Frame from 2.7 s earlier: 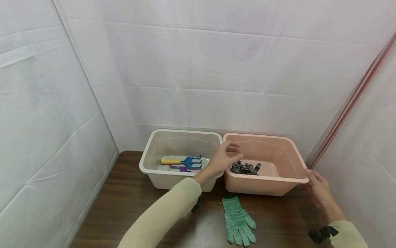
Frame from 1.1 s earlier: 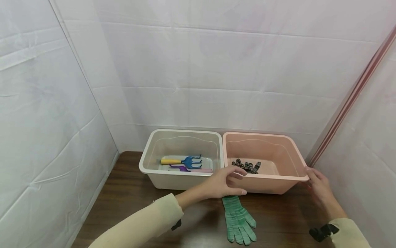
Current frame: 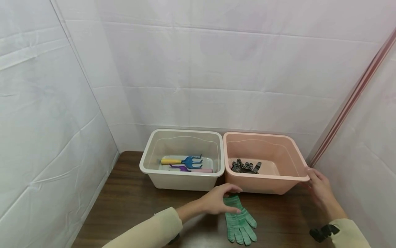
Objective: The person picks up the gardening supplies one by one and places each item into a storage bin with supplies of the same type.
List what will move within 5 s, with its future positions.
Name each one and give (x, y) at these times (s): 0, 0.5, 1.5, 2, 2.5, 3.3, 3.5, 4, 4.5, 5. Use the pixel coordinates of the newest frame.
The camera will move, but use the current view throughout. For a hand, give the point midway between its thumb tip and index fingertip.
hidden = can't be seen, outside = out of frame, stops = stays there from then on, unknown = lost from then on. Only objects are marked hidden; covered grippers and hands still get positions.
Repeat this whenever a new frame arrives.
green glove: (239, 220) (239, 220) (239, 220) (239, 219) (240, 219) (239, 217) (239, 217) (238, 212) (240, 213) (242, 212)
left hand: (236, 196) (237, 202) (236, 206) (235, 210) (235, 212) (233, 209) (232, 209) (230, 203) stops

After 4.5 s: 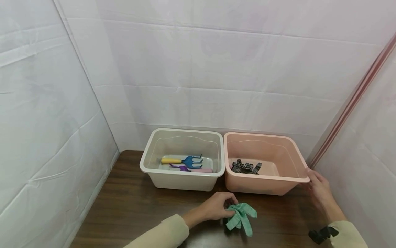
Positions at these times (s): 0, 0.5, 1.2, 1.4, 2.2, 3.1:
green glove: (240, 214) (242, 212) (248, 202) (250, 200) (252, 186) hidden
left hand: (231, 204) (233, 204) (236, 195) (238, 194) (240, 179) unknown

